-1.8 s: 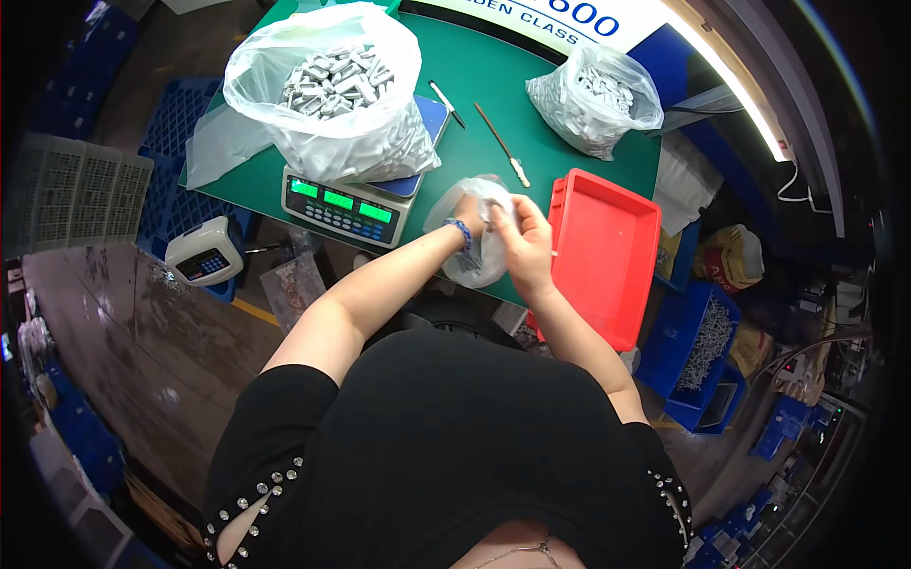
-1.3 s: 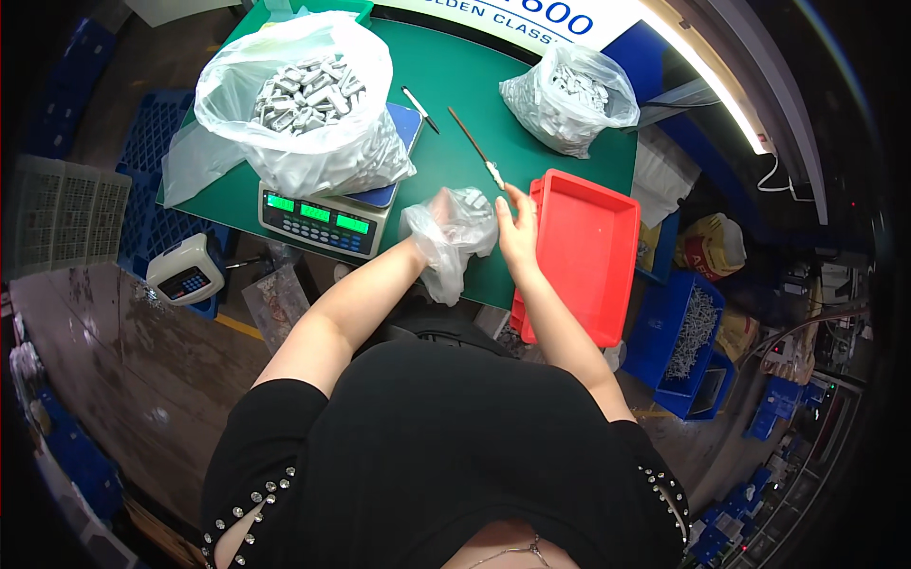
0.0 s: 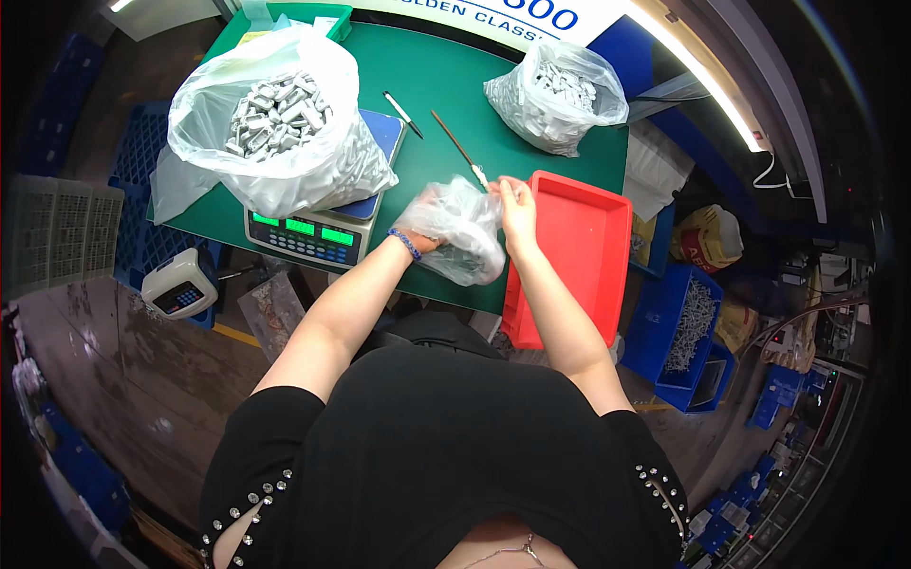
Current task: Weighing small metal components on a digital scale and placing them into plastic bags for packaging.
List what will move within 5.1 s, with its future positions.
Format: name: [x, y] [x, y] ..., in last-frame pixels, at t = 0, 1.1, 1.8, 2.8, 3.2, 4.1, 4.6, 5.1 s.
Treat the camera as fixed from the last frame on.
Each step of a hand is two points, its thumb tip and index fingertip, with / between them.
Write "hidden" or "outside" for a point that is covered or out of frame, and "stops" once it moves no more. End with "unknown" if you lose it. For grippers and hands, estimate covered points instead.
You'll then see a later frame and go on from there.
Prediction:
small clear plastic bag: [458, 232] [463, 223] [456, 234] [470, 240] [467, 238] [437, 258] [438, 262] [453, 251]
handful of small metal parts: [447, 212] [300, 147] hidden hidden hidden hidden hidden hidden
left hand: [438, 186]/[463, 187] [277, 102]/[329, 80] [399, 231]/[423, 205] [479, 242]/[474, 199] [469, 246]/[460, 224] [445, 261]/[439, 249] [454, 244]/[443, 214] [463, 231]/[454, 212]
right hand: [502, 182]/[498, 178] [506, 201]/[501, 189] [505, 207]/[504, 186] [498, 234]/[497, 202] [510, 227]/[522, 193] [466, 244]/[469, 234] [468, 232]/[469, 210] [476, 223]/[475, 215]

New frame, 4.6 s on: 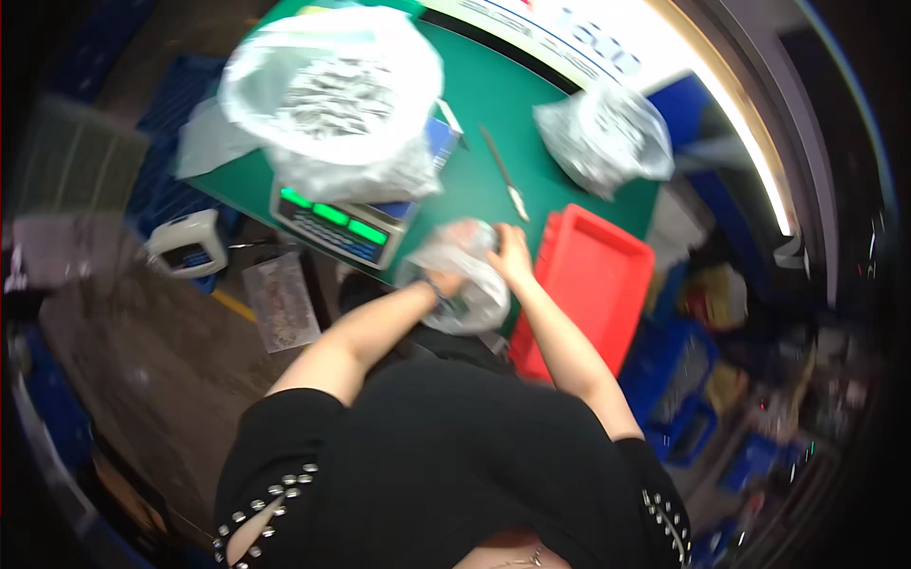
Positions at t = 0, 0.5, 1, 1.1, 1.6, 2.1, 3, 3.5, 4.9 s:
small clear plastic bag: [458, 276] [474, 267] [452, 277] [452, 272] [446, 245] [462, 243] [486, 233] [481, 232] [518, 232]
handful of small metal parts: hidden hidden hidden hidden hidden hidden [423, 275] [313, 79] hidden
left hand: [478, 262]/[472, 230] [489, 251]/[483, 230] [479, 255]/[473, 240] [479, 255]/[474, 243] [470, 228]/[483, 224] [475, 222]/[495, 220] [405, 231]/[436, 223] [298, 7]/[330, 7] [499, 240]/[505, 224]
right hand: [492, 252]/[498, 231] [502, 245]/[502, 236] [481, 267]/[476, 264] [480, 259]/[475, 254] [476, 226]/[471, 223] [500, 227]/[528, 214] [520, 223]/[516, 216] [528, 223]/[527, 214] [558, 231]/[554, 228]

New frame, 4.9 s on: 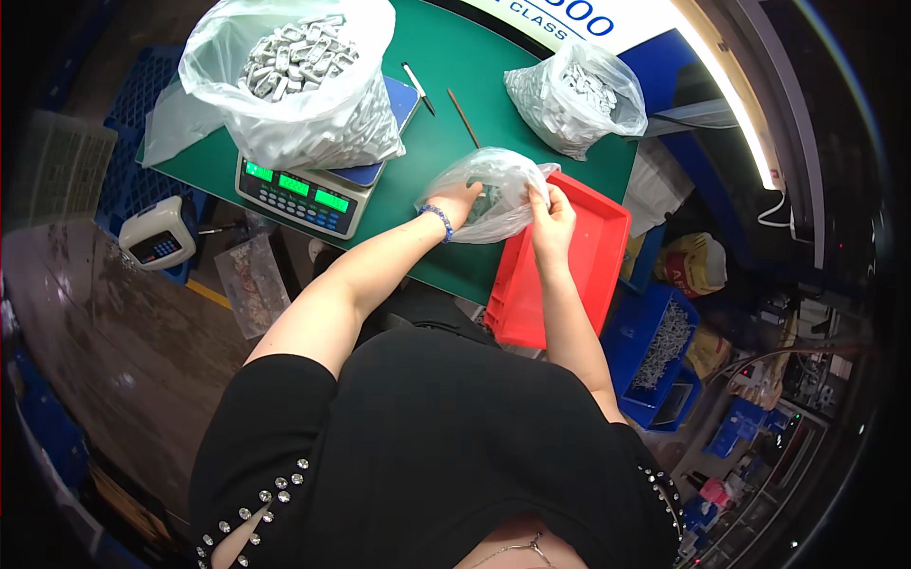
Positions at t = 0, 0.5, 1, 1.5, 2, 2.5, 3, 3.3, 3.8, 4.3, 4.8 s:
small clear plastic bag: [488, 195] [477, 203] [468, 209] [452, 211] [451, 214] [464, 209] [478, 213] [510, 249] [576, 274] [582, 273] [560, 221]
a few small metal parts: [445, 216] [445, 216] [445, 216] [443, 218] [442, 220] [170, 476] hidden hidden hidden hidden hidden
left hand: [470, 205]/[475, 188] [454, 215]/[454, 205] [441, 210]/[442, 205] [447, 216]/[451, 211] [445, 221]/[454, 215] [394, 239]/[402, 214] [356, 228]/[378, 174] [445, 250]/[452, 199] [496, 307]/[526, 266] [430, 306]/[438, 277] [337, 279]/[348, 252]
right hand: [530, 190]/[526, 188] [525, 205]/[522, 199] [506, 214]/[503, 206] [497, 217]/[493, 210] [489, 220]/[486, 214] [496, 206]/[492, 201] [518, 208]/[513, 202] [562, 220]/[552, 213] [633, 254]/[638, 242] [539, 282]/[548, 255] [437, 243]/[437, 217]

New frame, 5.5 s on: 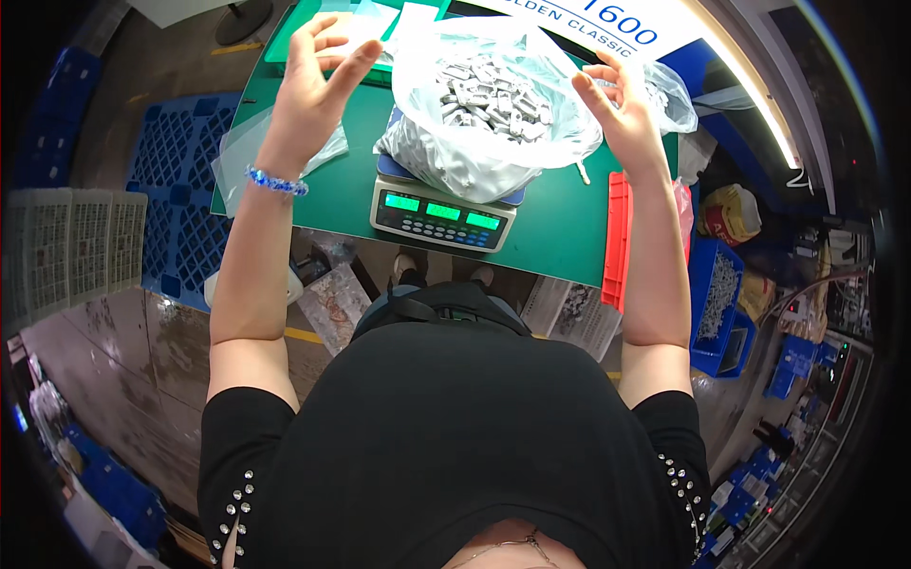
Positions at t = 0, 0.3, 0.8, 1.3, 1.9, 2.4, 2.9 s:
large plastic bag of metal parts: [484, 111] [484, 111] [484, 111] [484, 111] [484, 113] [500, 107] [589, 65]
left hand: [372, 47]/[339, 24] [457, 52]/[396, 19] [446, 40]/[412, 24] [444, 58]/[423, 25] [412, 72]/[392, 86] [417, 38]/[422, 63] outside
right hand: [576, 82]/[601, 57] [550, 83]/[587, 53] [554, 87]/[584, 56] [554, 86]/[584, 49] [562, 105]/[567, 79] [609, 84]/[594, 77] [687, 67]/[678, 58]

